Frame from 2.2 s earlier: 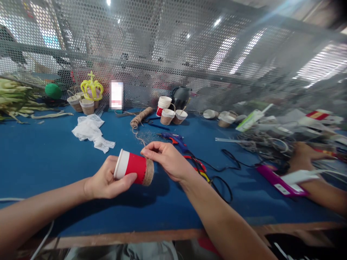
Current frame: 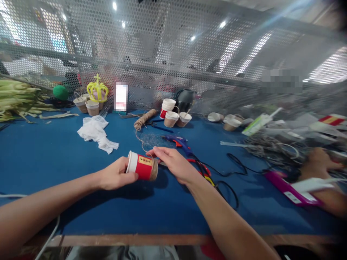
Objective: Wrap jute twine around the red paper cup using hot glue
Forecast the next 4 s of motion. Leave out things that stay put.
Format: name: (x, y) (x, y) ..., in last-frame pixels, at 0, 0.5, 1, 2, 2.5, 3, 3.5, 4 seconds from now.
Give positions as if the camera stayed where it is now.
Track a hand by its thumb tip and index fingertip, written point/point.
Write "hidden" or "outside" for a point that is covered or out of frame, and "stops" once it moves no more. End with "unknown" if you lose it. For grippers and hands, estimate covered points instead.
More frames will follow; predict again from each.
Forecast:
red paper cup: (143, 167) (144, 182) (144, 185) (142, 182) (141, 181) (140, 180) (142, 176) (142, 181)
jute twine strand: (146, 152) (139, 150) (139, 146) (127, 154) (123, 155) (123, 154) (139, 151) (122, 150)
left hand: (141, 177)/(145, 178) (146, 174)/(133, 184) (148, 173)/(137, 187) (146, 168)/(145, 177) (145, 164)/(151, 168) (144, 162)/(151, 169) (142, 163)/(134, 177) (145, 169)/(148, 169)
right hand: (152, 148)/(146, 155) (139, 156)/(136, 157) (138, 144)/(134, 141) (122, 148)/(120, 149) (116, 143)/(116, 149) (123, 136)/(118, 144) (140, 143)/(142, 150) (127, 163)/(121, 157)

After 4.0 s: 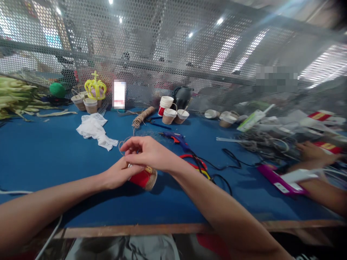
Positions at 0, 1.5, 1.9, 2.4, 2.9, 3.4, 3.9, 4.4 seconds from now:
red paper cup: (143, 176) (133, 150) stops
blue hot glue gun: (178, 139) (177, 136) (175, 149) (176, 149) (175, 151) stops
jute twine strand: (123, 147) (133, 135) stops
left hand: (145, 164)/(148, 164) (134, 144)/(134, 158) (133, 143)/(136, 155) (134, 143)/(141, 150) (133, 145)/(132, 160) (133, 144)/(130, 160) (134, 144)/(137, 156) (132, 143)/(137, 154)
right hand: (127, 158)/(121, 153) (167, 148)/(167, 148) (166, 156)/(164, 156) (167, 156)/(163, 157) (166, 158)/(163, 157) (167, 159)/(166, 160) (166, 159)/(166, 162) (165, 161)/(162, 160)

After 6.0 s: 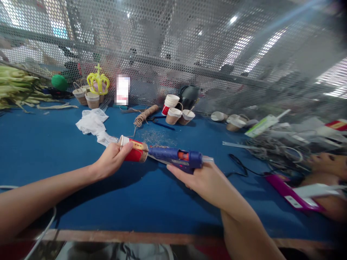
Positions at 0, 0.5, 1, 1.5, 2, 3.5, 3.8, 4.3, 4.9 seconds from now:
blue hot glue gun: (179, 157) (180, 158) (185, 155) (187, 154) (186, 153) (185, 156) (186, 154) (185, 149) (194, 134)
right hand: (169, 165)/(171, 169) (170, 165)/(176, 174) (172, 162)/(171, 160) (173, 162)/(171, 160) (173, 161)/(173, 164) (172, 164)/(172, 168) (173, 161)/(175, 164) (170, 159)/(182, 172) (182, 134)/(188, 144)

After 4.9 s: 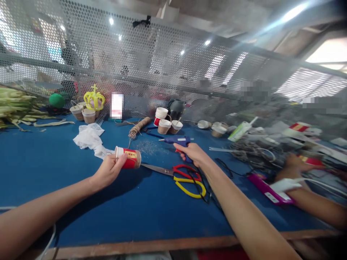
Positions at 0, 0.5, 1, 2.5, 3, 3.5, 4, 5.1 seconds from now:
red paper cup: (128, 158) (129, 160) (130, 161) (135, 171) (135, 172) stops
scissors with red and yellow handles: (176, 175) (176, 175) (178, 172) (192, 172) stops
jute twine strand: (130, 143) (130, 144) (129, 144) (145, 153) (150, 153) (149, 154) (146, 155) (141, 154)
left hand: (128, 154)/(132, 165) (129, 155)/(129, 168) (130, 156)/(131, 170) (137, 166)/(127, 179) (138, 165)/(132, 177) (139, 166)/(133, 179) (136, 172)/(129, 186) (134, 179)/(130, 191)
right hand: (172, 143)/(179, 152) (174, 145)/(180, 151) (175, 171)/(171, 170) (144, 145)/(142, 142) (151, 149)/(149, 141) (149, 149)/(148, 142) (145, 153)/(144, 147) (143, 158)/(142, 152)

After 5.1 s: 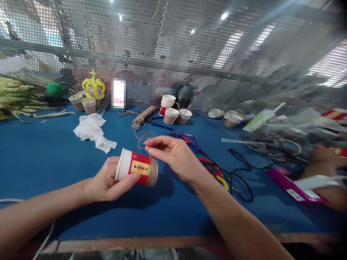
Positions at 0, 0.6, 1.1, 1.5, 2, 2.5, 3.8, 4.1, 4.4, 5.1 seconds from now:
red paper cup: (137, 168) (131, 152) (134, 151) (132, 154) (137, 162) (137, 165) (134, 159) stops
blue hot glue gun: (190, 142) (190, 142) (190, 142) (190, 142) (190, 142) (190, 142) (182, 133) (175, 149) (172, 157) (171, 158)
jute twine strand: (145, 147) (143, 147) (145, 148) (143, 152) (133, 139) (130, 143) (132, 140) stops
left hand: (137, 174)/(133, 187) (133, 145)/(138, 152) (134, 142)/(139, 150) (135, 144)/(138, 151) (141, 159)/(140, 169) (139, 157)/(131, 170) (135, 152)/(127, 166) (134, 151)/(128, 163) (134, 151)/(134, 162) (135, 151)/(136, 164)
right hand: (147, 151)/(146, 145) (148, 144)/(150, 152) (144, 154)/(151, 156) (145, 158)/(149, 158) (147, 150)/(131, 151) (148, 139)/(129, 155) (173, 145)/(173, 147) (165, 159)/(168, 162) (164, 165)/(173, 174) (165, 165)/(178, 177)

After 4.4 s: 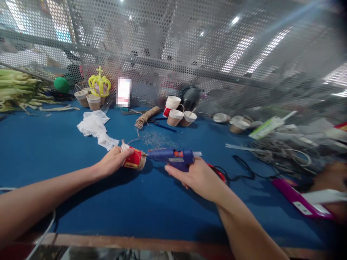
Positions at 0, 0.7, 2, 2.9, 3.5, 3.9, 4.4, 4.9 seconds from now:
blue hot glue gun: (175, 158) (174, 159) (176, 158) (177, 161) (176, 159) (177, 162) (175, 165) (180, 160)
left hand: (136, 150)/(135, 161) (136, 150)/(137, 164) (136, 156)/(128, 170) (137, 154)/(137, 168) (135, 155)/(130, 169) (136, 153)/(138, 168) (137, 153)/(137, 168) (136, 154)/(131, 169)
right hand: (166, 166)/(175, 176) (167, 166)/(180, 179) (168, 165)/(183, 179) (170, 168)/(182, 180) (169, 165)/(183, 178) (170, 170)/(181, 181) (169, 173)/(176, 179) (172, 165)/(171, 170)

